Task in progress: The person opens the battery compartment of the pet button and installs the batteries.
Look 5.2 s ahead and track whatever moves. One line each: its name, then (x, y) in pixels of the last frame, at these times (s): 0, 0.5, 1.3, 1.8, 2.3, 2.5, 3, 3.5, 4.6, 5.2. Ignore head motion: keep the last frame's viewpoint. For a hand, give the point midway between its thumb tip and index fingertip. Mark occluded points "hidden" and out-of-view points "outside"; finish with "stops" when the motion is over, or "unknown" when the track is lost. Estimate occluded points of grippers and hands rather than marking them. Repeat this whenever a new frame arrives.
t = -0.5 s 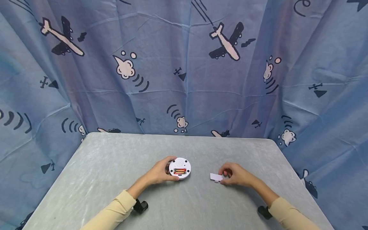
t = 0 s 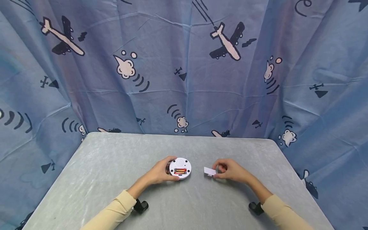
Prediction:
white battery cover: (210, 172) (196, 166) (182, 171) (180, 171) (180, 171) (180, 171) (180, 171) (181, 171) (182, 172) (184, 169)
right hand: (219, 173) (206, 167) (192, 171) (191, 172) (190, 169) (187, 165) (184, 165) (184, 165) (187, 168) (188, 165)

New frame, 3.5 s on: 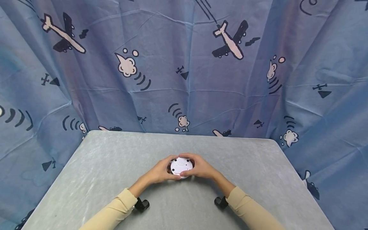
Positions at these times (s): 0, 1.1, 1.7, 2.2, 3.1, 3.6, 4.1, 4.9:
right hand: (185, 165) (188, 167) (189, 164) (188, 163) (191, 161) (193, 164) (192, 166) (193, 168)

